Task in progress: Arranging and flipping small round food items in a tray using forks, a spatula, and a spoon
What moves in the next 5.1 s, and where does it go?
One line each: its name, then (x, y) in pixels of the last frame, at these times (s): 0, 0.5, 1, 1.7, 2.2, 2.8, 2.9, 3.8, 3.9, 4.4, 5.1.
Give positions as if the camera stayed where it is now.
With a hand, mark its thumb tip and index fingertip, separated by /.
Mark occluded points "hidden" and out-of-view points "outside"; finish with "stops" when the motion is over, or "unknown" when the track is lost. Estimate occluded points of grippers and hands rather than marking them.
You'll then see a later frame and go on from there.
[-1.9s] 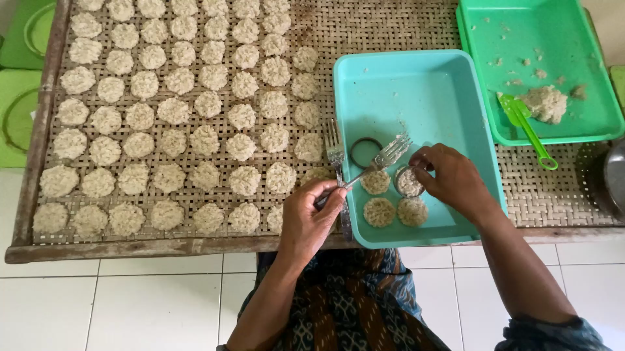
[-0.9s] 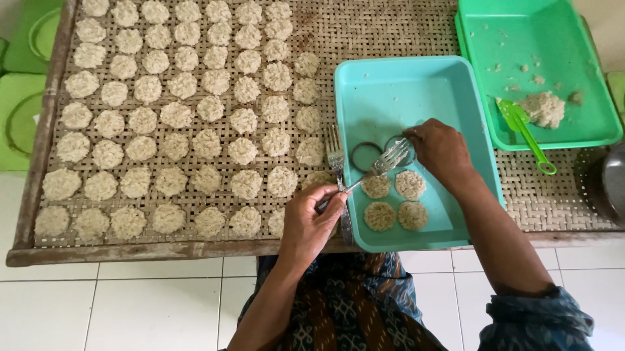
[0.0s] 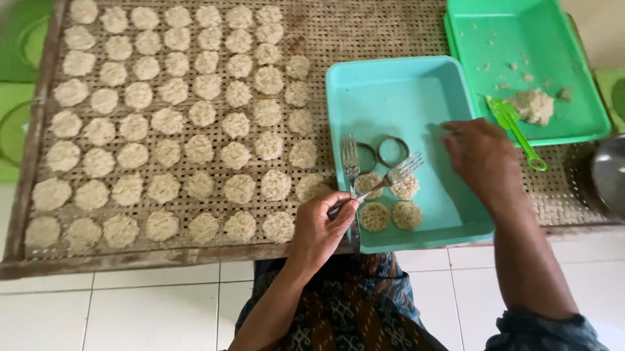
green plastic spatula: (514, 128) (508, 123) (561, 104) (542, 116) (530, 118) (522, 126) (517, 123) (429, 161) (416, 165) (395, 166) (399, 165)
metal fork: (381, 185) (385, 189) (385, 187) (382, 187) (379, 185) (372, 185) (372, 184) (326, 173) (330, 176) (343, 175) (339, 177)
metal fork: (353, 190) (359, 191) (358, 189) (355, 191) (351, 190) (344, 189) (344, 189) (303, 179) (309, 181) (330, 171) (327, 173)
small portion of sticky rice: hidden hidden hidden hidden hidden (502, 105) (498, 103) (384, 142) (376, 145) (358, 149) (360, 151)
left hand: (358, 208)/(353, 198) (365, 209)/(362, 204) (363, 207)/(362, 208) (360, 206)/(357, 204) (356, 208)/(354, 200) (350, 209)/(345, 199) (350, 208)/(345, 199) (307, 195)/(302, 193) (310, 197)/(306, 192) (328, 192)/(322, 188) (322, 194)/(316, 191)
right hand: (449, 140)/(450, 126) (516, 150)/(526, 137) (582, 137)/(578, 126) (562, 138)/(554, 121) (552, 135)/(539, 121) (543, 136)/(533, 127) (541, 139)/(530, 127) (454, 184)/(446, 159) (439, 185)/(433, 160) (417, 185)/(411, 166) (425, 184)/(414, 167)

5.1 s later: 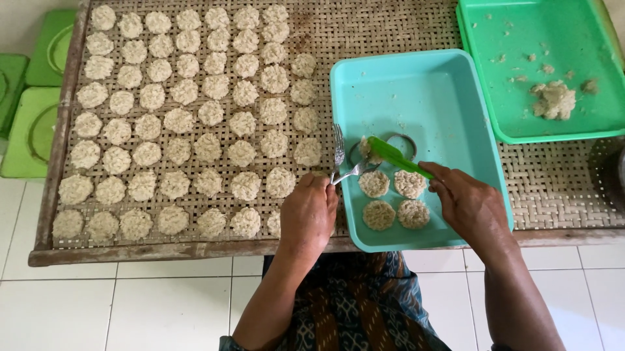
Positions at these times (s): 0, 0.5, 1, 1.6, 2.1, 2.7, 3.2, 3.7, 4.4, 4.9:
green plastic spatula: (403, 162) (407, 161) (406, 163) (415, 176) (410, 163) (406, 163) (535, 126) (603, 111) (586, 121) (545, 119)
metal fork: (348, 174) (348, 176) (336, 163) (345, 164) (337, 165) (342, 163) (349, 167) (355, 171) (353, 172) (346, 167)
metal fork: (336, 170) (337, 172) (322, 163) (338, 157) (326, 162) (332, 158) (337, 162) (343, 165) (341, 167) (335, 162)
left hand: (330, 191)/(325, 187) (331, 194)/(326, 191) (317, 181)/(317, 180) (331, 175)/(327, 177) (320, 173)/(319, 174) (327, 177)/(324, 176) (330, 181)/(326, 181) (336, 185)/(333, 184) (335, 186)/(332, 185) (328, 184)/(325, 185)
right hand: (434, 182)/(423, 165) (440, 179)/(425, 164) (440, 187)/(431, 165) (451, 199)/(441, 176) (442, 185)/(433, 164) (437, 185)/(426, 167) (569, 167)/(563, 153) outside/(620, 112) (604, 136)/(593, 115) (577, 132)/(566, 119)

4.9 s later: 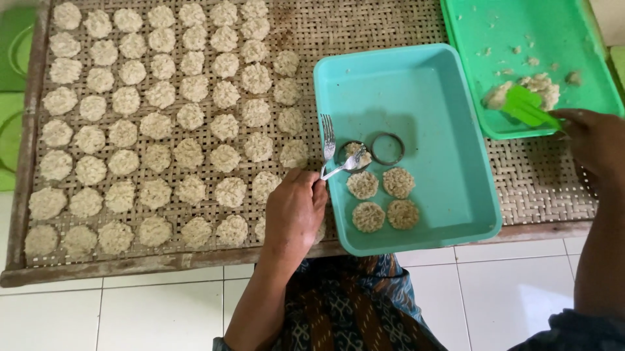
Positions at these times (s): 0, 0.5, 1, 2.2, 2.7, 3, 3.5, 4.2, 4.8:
green plastic spatula: (537, 114) (468, 146) (437, 149) (486, 128) (555, 116) (561, 126) stops
metal fork: (338, 169) (349, 155) (373, 152) (374, 156) (366, 142) (389, 160) (385, 174) (362, 170) (370, 153)
metal fork: (326, 164) (335, 151) (362, 145) (364, 149) (339, 153) (357, 168) (424, 185) (502, 171) (448, 150)
small portion of sticky rice: (498, 96) (423, 129) (407, 145) (400, 148) stops
left hand: (319, 186)/(317, 187) (330, 171)/(327, 170) (354, 168)/(351, 168) (355, 171)/(354, 177) (346, 170)/(345, 161) (367, 187)/(369, 186) (362, 196)/(366, 186) (341, 180)/(345, 175) (352, 157)/(356, 149)
right hand: (568, 126)/(557, 114) (499, 164)/(494, 141) (471, 168)/(458, 151) (520, 154)/(511, 136) (554, 147)/(573, 123) (386, 229)/(376, 203) (456, 208)/(452, 204) (532, 181)/(554, 170) (470, 151)/(467, 142)

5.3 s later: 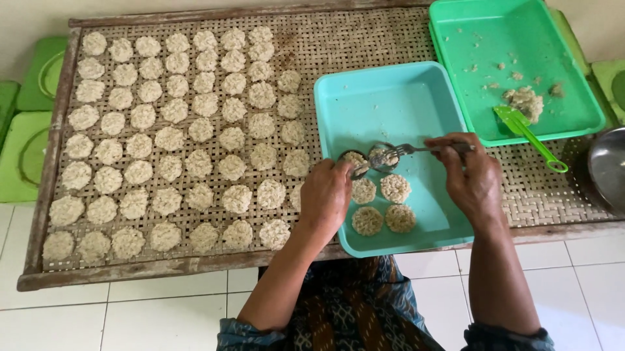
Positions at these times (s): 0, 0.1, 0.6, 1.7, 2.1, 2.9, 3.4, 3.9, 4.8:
metal fork: (363, 167) (362, 168) (359, 171) (360, 163) (363, 166) (360, 172) (357, 171) (348, 160) (337, 167)
metal fork: (428, 149) (436, 148) (429, 143) (422, 148) (433, 159) (437, 157) (433, 160) (422, 161) (410, 159)
left hand: (347, 178)/(347, 174) (346, 178)/(346, 175) (343, 181)/(345, 176) (347, 173)/(347, 169) (348, 173)/(349, 170) (346, 176)/(346, 174) (342, 179)/(343, 177) (332, 173)/(336, 168) (323, 179)/(326, 175)
right hand: (446, 148)/(438, 142) (455, 146)/(449, 142) (449, 142)/(443, 139) (439, 147)/(433, 143) (446, 159)/(445, 154) (455, 159)/(452, 157) (456, 159)/(450, 158) (441, 162)/(436, 160) (429, 159)/(423, 159)

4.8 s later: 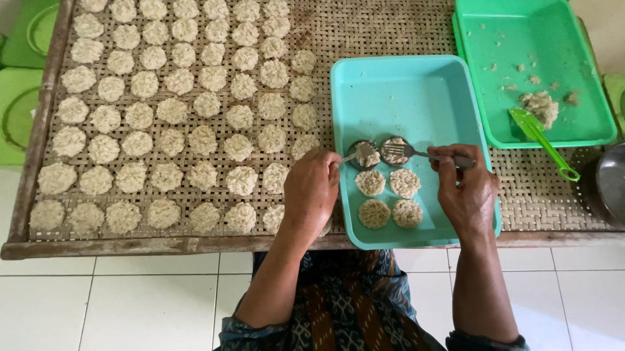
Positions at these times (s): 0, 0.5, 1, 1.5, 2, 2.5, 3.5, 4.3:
metal fork: (350, 157) (352, 158) (364, 157) (378, 154) (377, 156) (366, 155) (367, 153) (370, 149)
metal fork: (427, 155) (435, 156) (444, 153) (447, 151) (449, 157) (440, 153) (440, 139) (445, 129)
left hand: (334, 168)/(337, 164) (337, 170)/(340, 165) (348, 163)/(350, 159) (364, 161)/(364, 161) (363, 161)/(363, 160) (350, 166)/(351, 161) (354, 160)/(352, 160) (348, 160)/(353, 155)
right hand: (447, 157)/(441, 155) (456, 159)/(451, 158) (467, 157)/(464, 152) (466, 155)/(460, 153) (466, 160)/(460, 159) (460, 157)/(454, 154) (461, 142)/(455, 140) (458, 130)/(458, 122)

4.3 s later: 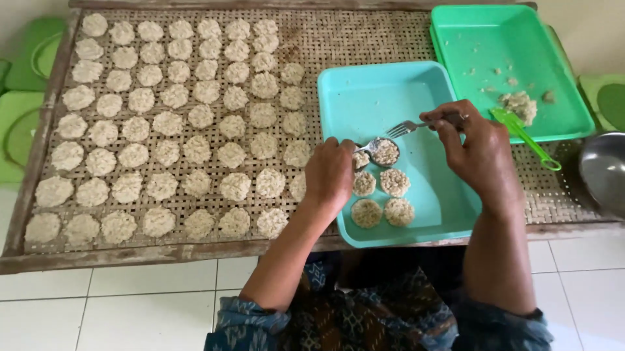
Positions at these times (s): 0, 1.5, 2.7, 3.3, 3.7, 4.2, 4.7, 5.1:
metal fork: (361, 149) (336, 148) (347, 158) (336, 154) stops
metal fork: (426, 124) (400, 129) (417, 139) (404, 136) (405, 130) (404, 132) (404, 135) (403, 138)
left hand: (341, 161)/(346, 155) (319, 165)/(324, 153) (332, 167)/(335, 161) (318, 167)/(324, 156) (324, 163)/(327, 156) stops
right hand: (438, 124)/(437, 116) (423, 133)/(427, 125) (424, 138)/(423, 134) (419, 137)/(422, 131) (419, 137)/(425, 130) (420, 139)/(425, 134) (419, 138)/(419, 132) (422, 144)/(417, 130)

